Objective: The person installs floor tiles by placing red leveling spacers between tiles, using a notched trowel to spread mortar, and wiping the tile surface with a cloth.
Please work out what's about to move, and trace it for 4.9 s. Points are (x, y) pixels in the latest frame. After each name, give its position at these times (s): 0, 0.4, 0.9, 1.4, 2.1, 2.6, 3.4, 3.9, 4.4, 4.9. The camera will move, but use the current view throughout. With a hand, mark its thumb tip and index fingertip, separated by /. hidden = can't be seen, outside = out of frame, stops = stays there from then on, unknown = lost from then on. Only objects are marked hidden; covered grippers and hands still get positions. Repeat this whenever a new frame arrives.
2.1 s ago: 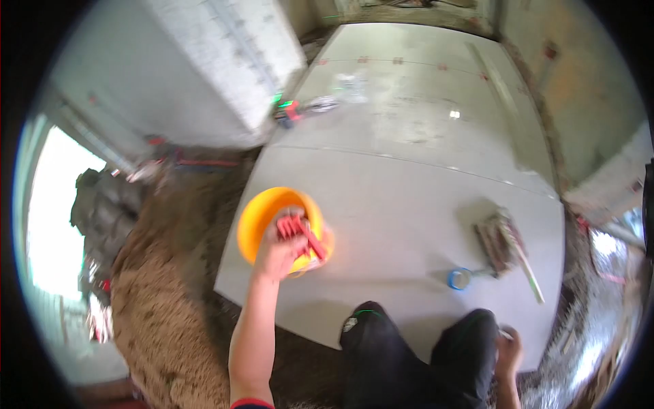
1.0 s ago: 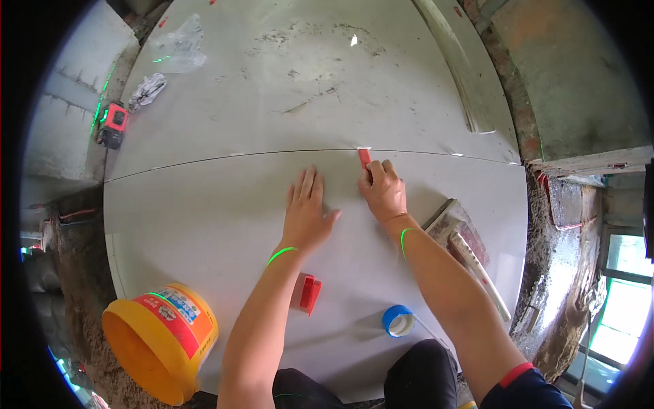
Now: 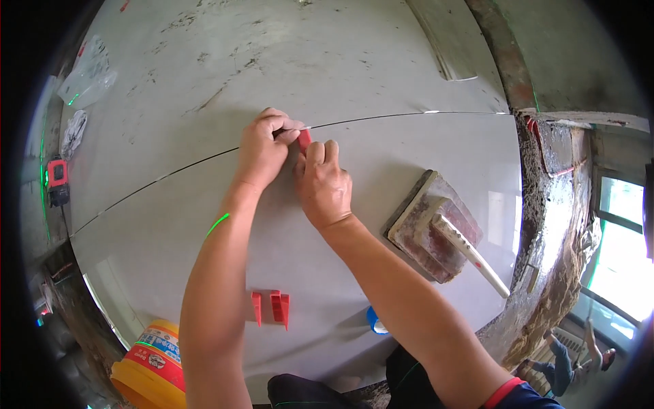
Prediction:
red leveling wedge: (305, 142) (305, 142) (305, 122) (305, 134) (299, 127) stops
red leveling wedge: (285, 310) (285, 310) (285, 310) (285, 310) (285, 310) (230, 250) (170, 186) stops
left hand: (292, 132)/(298, 125) (291, 136)/(298, 128) (288, 133)/(300, 126) (321, 167)/(309, 127) (227, 217)/(218, 203) (216, 271)/(216, 265) (174, 202)/(183, 194) (171, 202)/(173, 182) (174, 204)/(171, 183) (160, 176)/(162, 161)
right hand: (303, 159)/(314, 162) (306, 158)/(314, 156) (304, 147)/(311, 133) (312, 161)/(317, 127) (290, 257)/(279, 242) (246, 252)/(247, 245) (194, 205)/(186, 196) (191, 203)/(180, 187) (196, 206)/(180, 187) (185, 205)/(176, 190)

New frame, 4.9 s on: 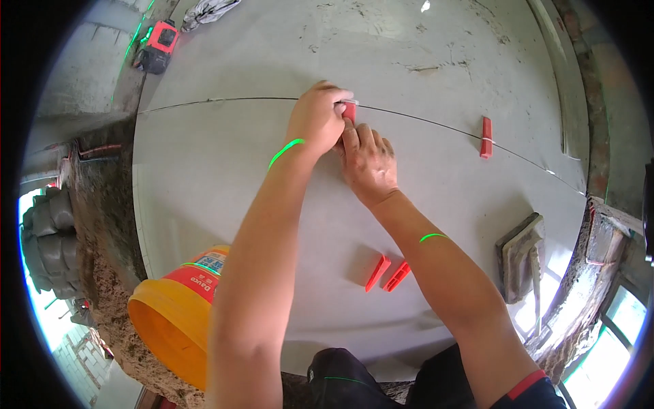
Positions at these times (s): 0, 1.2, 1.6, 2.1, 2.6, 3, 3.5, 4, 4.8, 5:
red leveling wedge: (349, 112) (357, 97) stops
red leveling wedge: (377, 272) (377, 272) (377, 272) (239, 147) (219, 122) (221, 115) (226, 111) (227, 104) (223, 96) (223, 96)
red leveling wedge: (396, 276) (396, 276) (396, 276) (396, 276) (396, 276) (396, 276) (396, 276) (396, 276) (260, 155) (231, 128)
left hand: (334, 100)/(342, 88) (343, 128)/(348, 117) (385, 236)/(366, 209) (237, 150)/(222, 148) (225, 138)/(216, 141) (228, 130)/(221, 135) (222, 118)/(216, 153) (220, 111)/(238, 134) (382, 219)/(381, 219) (232, 111)/(227, 118)
right hand: (343, 142)/(346, 122) (359, 126)/(367, 115) (390, 126)/(405, 99) (408, 122)/(422, 94) (411, 128)/(422, 96) unknown

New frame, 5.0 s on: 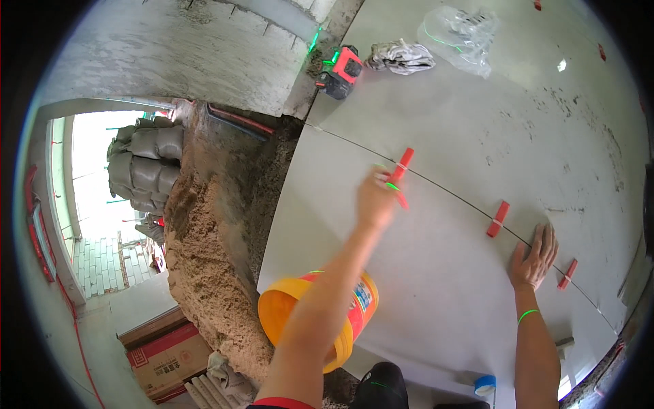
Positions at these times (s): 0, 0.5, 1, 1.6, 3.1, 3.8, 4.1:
red leveling wedge: (400, 197) (321, 163) (312, 134) stops
rubber tile beater with white handle: (564, 350) (564, 350) (564, 350) (564, 350) (564, 350) (544, 362) (625, 234)
left hand: (399, 176)/(392, 177) (309, 166)/(297, 171) (315, 140)/(309, 138) (308, 126)/(309, 143) (262, 281)/(263, 274) (470, 224)/(460, 196) (467, 226)/(456, 197)
right hand: (525, 244)/(542, 224) (528, 245)/(544, 225) (527, 247)/(545, 227) (523, 249)/(542, 229) (500, 264)/(530, 241) (535, 395)/(525, 406) (608, 328)/(601, 332)

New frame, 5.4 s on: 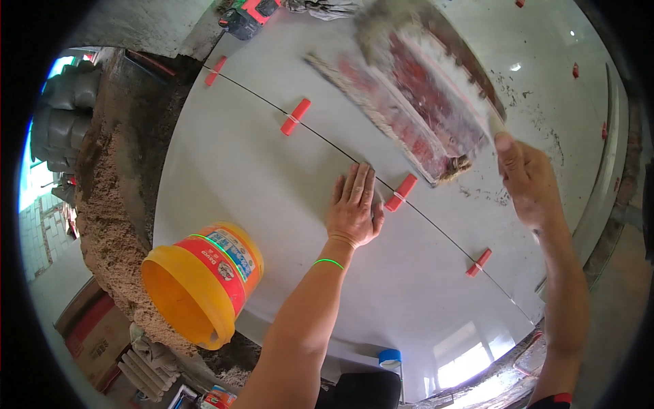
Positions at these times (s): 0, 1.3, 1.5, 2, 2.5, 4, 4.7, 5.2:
red leveling wedge: hidden hidden hidden hidden hidden (417, 390) (508, 302) (509, 293)
red leveling wedge: hidden hidden hidden hidden hidden (389, 365) (437, 326) (437, 326)
rubber tile beater with white handle: (414, 97) (484, 139) stops
left hand: (377, 206)/(372, 171) (371, 190)/(365, 159) (374, 184)/(369, 153) (361, 274)/(357, 251) (165, 310)/(162, 298) (407, 377)/(412, 370) (473, 291)/(498, 268) (500, 278)/(506, 278)
right hand: (492, 139)/(502, 184) (389, 258)/(426, 234) (425, 228)/(464, 215) (484, 271)/(513, 268) (484, 273)/(506, 273) (404, 385)/(393, 370) (497, 298)/(506, 293) (492, 291)/(500, 289)

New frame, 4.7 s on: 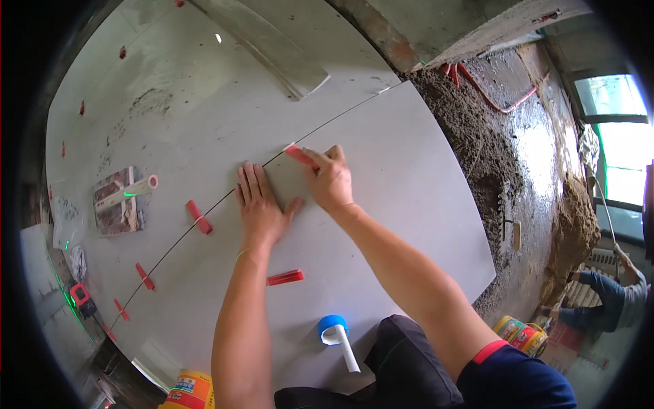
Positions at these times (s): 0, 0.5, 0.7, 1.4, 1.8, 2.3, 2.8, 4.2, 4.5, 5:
red leveling wedge: (300, 155) (293, 151) (270, 147) (296, 152) (291, 141) (294, 147) stops
red leveling wedge: (285, 277) (285, 277) (285, 277) (285, 277) (285, 277) (335, 216) (399, 106) (396, 100) (389, 93) (377, 91)
left hand: (294, 200)/(260, 167) (285, 159)/(284, 150) (275, 162)/(272, 148) (313, 179)/(299, 154) (304, 173)/(291, 148) (279, 205)/(253, 182) (283, 206)/(254, 183) (286, 206)/(259, 182) (290, 210)/(260, 184) (284, 206)/(254, 183)
right hand: (309, 166)/(306, 150) (296, 174)/(298, 160) (280, 174)/(280, 158) (313, 178)/(307, 158) (302, 166)/(298, 146) (334, 235)/(331, 217) (397, 121)/(398, 113) (391, 101)/(399, 137) (390, 95)/(394, 131) (385, 97)/(386, 127)

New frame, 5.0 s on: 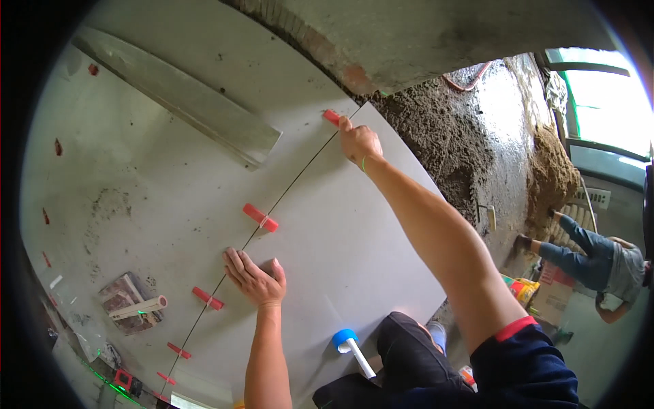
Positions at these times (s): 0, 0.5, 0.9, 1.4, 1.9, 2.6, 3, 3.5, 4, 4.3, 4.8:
red leveling wedge: (335, 120) (350, 123) (350, 123) (350, 123) (350, 123) (350, 123) (350, 123) (350, 123) (350, 123) (350, 123) hidden
left hand: (273, 259)/(240, 249) (273, 253)/(239, 240) (281, 249)/(242, 232) (258, 275)/(229, 265) (322, 346)/(302, 346) (321, 333)/(299, 332) (337, 341)/(309, 349) (384, 316)/(360, 314) (427, 302)/(421, 296) (420, 296)/(425, 291) (430, 311)/(428, 309)
right hand: (345, 117)/(350, 145) (299, 175)/(310, 139) (293, 178)/(303, 141) (399, 287)/(411, 264) (392, 286)/(402, 257) (433, 269)/(446, 246) (444, 281)/(453, 257) (450, 264)/(451, 249) (437, 285)/(440, 269) (441, 271)/(442, 266) (447, 296)/(448, 291)

